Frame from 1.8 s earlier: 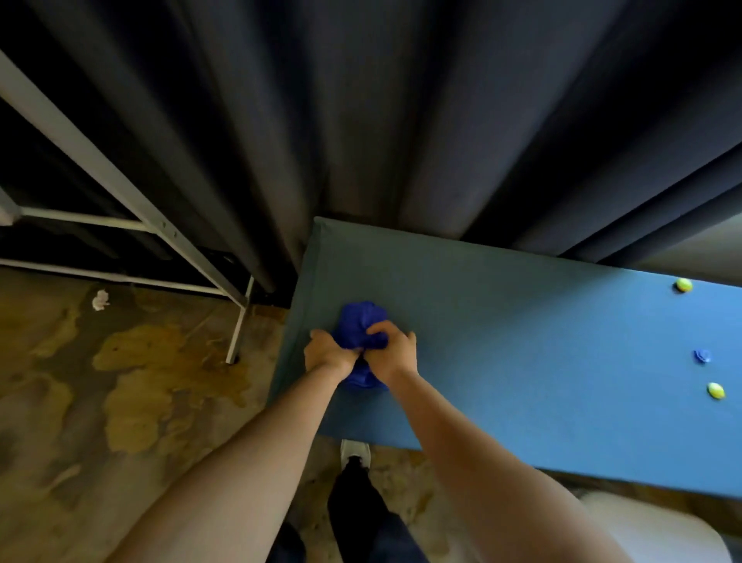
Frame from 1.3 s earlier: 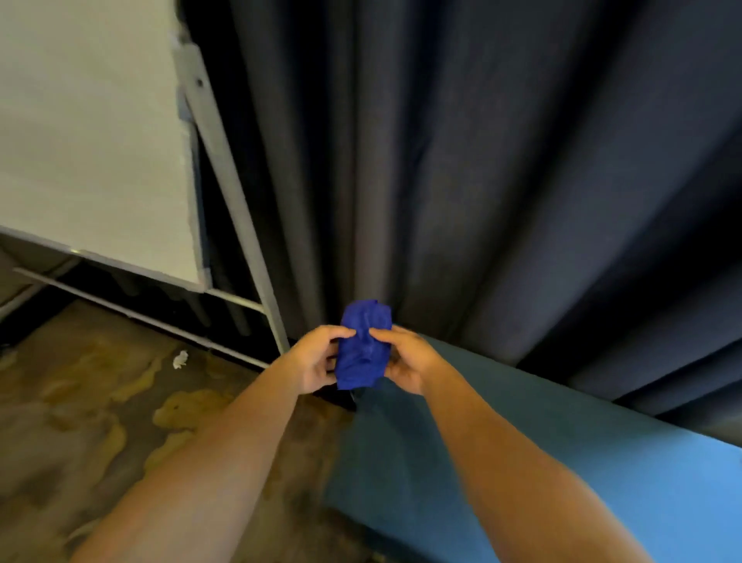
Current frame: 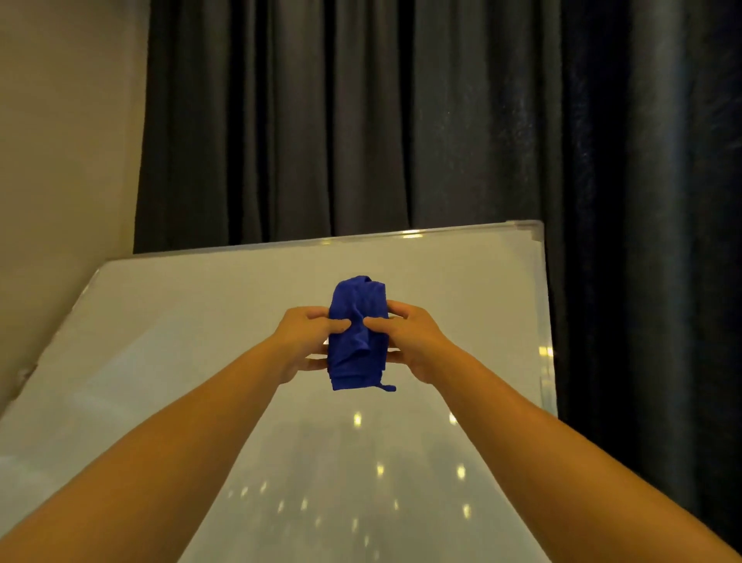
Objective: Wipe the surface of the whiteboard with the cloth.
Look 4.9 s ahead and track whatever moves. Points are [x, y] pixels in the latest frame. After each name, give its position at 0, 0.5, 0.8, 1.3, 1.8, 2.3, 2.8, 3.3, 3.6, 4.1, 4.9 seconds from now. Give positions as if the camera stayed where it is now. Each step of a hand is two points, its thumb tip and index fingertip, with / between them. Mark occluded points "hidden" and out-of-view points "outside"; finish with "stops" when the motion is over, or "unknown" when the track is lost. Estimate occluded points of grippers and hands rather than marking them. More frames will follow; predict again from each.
blue cloth: [357, 333] [333, 250] [306, 224] [304, 234] [326, 233] [341, 237] [339, 236] [333, 238] [313, 238] [358, 234] [490, 220]
left hand: [350, 323]/[349, 316] [329, 255]/[331, 248] [306, 237]/[313, 236] [284, 259]/[276, 241] [282, 260]/[279, 237] [285, 264]/[279, 237] [284, 266]/[277, 238] [284, 266]/[277, 239] [291, 264]/[281, 237] [341, 263]/[327, 232] [455, 266]/[436, 227]
right hand: [363, 320]/[365, 304] [337, 238]/[328, 223] [297, 231]/[294, 219] [289, 261]/[300, 238] [305, 244]/[324, 229] [319, 254]/[338, 230] [316, 257]/[338, 229] [308, 254]/[334, 226] [296, 261]/[312, 234] [347, 258]/[357, 231] [477, 250]/[500, 221]

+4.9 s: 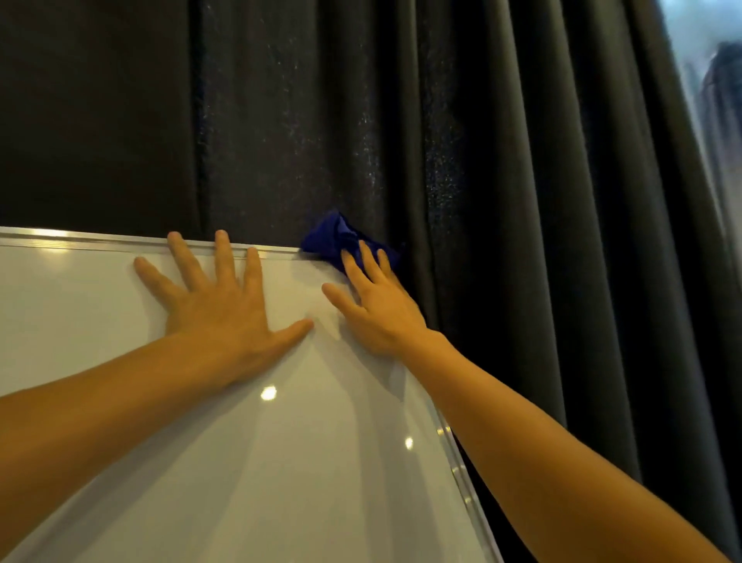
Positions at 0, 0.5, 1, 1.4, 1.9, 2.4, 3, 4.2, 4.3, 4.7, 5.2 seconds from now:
blue cloth: [344, 243] [348, 227] [437, 372] [440, 378] [461, 541] outside outside outside outside hidden hidden
left hand: [313, 314]/[246, 240] [328, 320]/[280, 235] [398, 408]/[369, 311] [397, 435]/[375, 333] [424, 559]/[422, 435] outside/[464, 499] outside outside outside outside unknown
right hand: [329, 287]/[348, 247] [334, 258]/[360, 224] [411, 405]/[425, 389] [397, 393]/[443, 353] [414, 551]/[472, 499] outside outside outside outside unknown

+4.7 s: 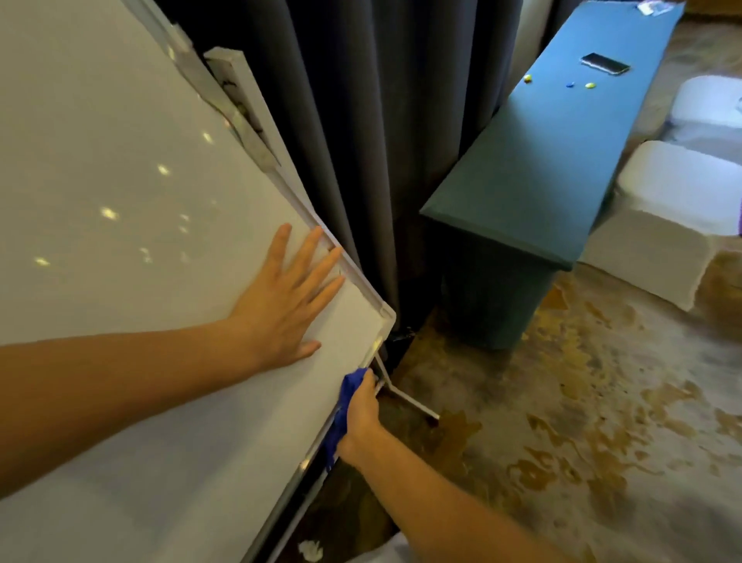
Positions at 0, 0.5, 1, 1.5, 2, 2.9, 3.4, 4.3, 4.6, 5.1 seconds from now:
blue cloth: [347, 406] [279, 523] outside [307, 506] outside outside outside hidden outside hidden
left hand: [326, 337]/[347, 266] outside/[161, 503] outside outside outside outside outside outside unknown
right hand: [363, 367]/[333, 382] [291, 463]/[254, 488] [259, 496]/[240, 551] [282, 508]/[284, 508] outside outside outside unknown

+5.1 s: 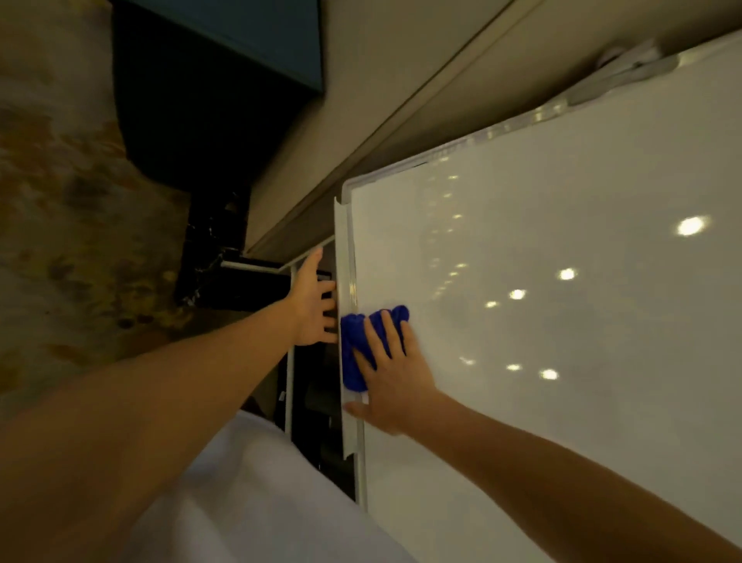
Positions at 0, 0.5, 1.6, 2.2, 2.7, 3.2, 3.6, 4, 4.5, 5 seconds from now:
blue cloth: [368, 342] [359, 193] [579, 93] outside outside outside outside outside outside hidden
left hand: [324, 244]/[351, 287] [329, 146]/[347, 192] [442, 161]/[470, 135] [598, 125]/[637, 60] [694, 109]/[730, 34] outside outside outside outside unknown
right hand: [340, 398]/[352, 337] [326, 223]/[346, 184] [529, 107]/[571, 94] [716, 43]/outside outside outside outside outside outside unknown

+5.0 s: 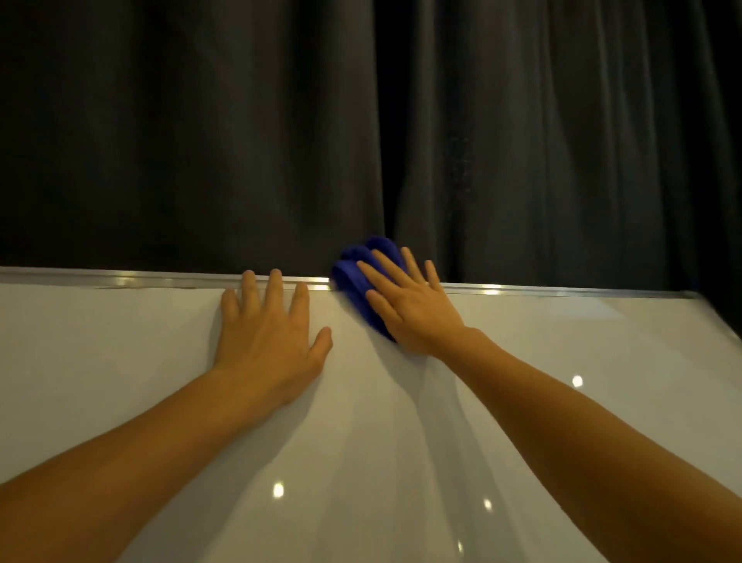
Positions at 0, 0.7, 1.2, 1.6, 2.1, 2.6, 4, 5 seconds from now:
blue cloth: [370, 279] [537, 283] [576, 287] [615, 289] [669, 286] [711, 322] outside outside
left hand: [330, 325]/[303, 276] [477, 326]/[443, 278] [530, 332]/[490, 284] [609, 331]/[568, 292] [673, 328]/[633, 291] [724, 365]/[686, 322] outside outside
right hand: [371, 293]/[364, 260] [528, 299]/[524, 280] [568, 301]/[560, 292] [618, 306]/[609, 284] [670, 298]/[665, 277] [704, 334]/[706, 321] outside outside

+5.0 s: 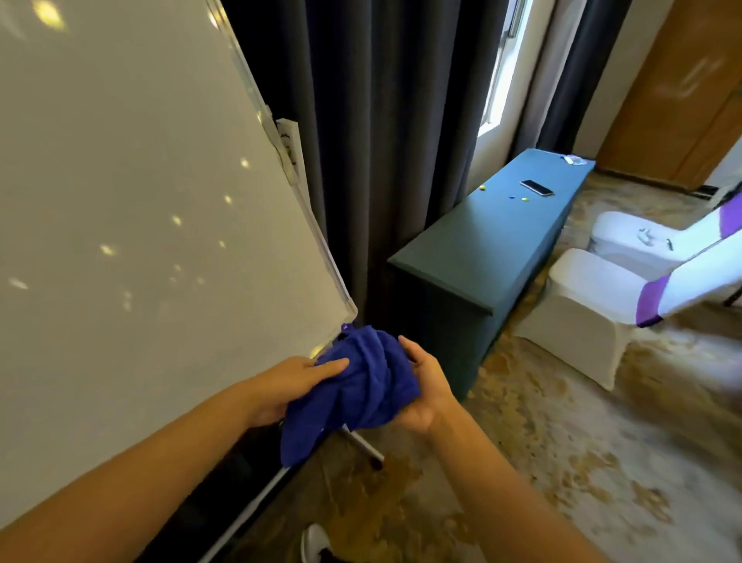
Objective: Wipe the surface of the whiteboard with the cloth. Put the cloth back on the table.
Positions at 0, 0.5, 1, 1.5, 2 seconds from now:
blue cloth: [354, 385] [430, 394] [541, 317] [513, 251] [483, 228]
left hand: [351, 365]/[348, 379] [406, 377]/[405, 378] [491, 293]/[496, 294] [462, 284]/[471, 274] [452, 257]/[453, 249]
right hand: [387, 339]/[357, 345] [448, 383]/[441, 368] [569, 301]/[561, 302] [531, 229]/[527, 229] [497, 209]/[491, 209]

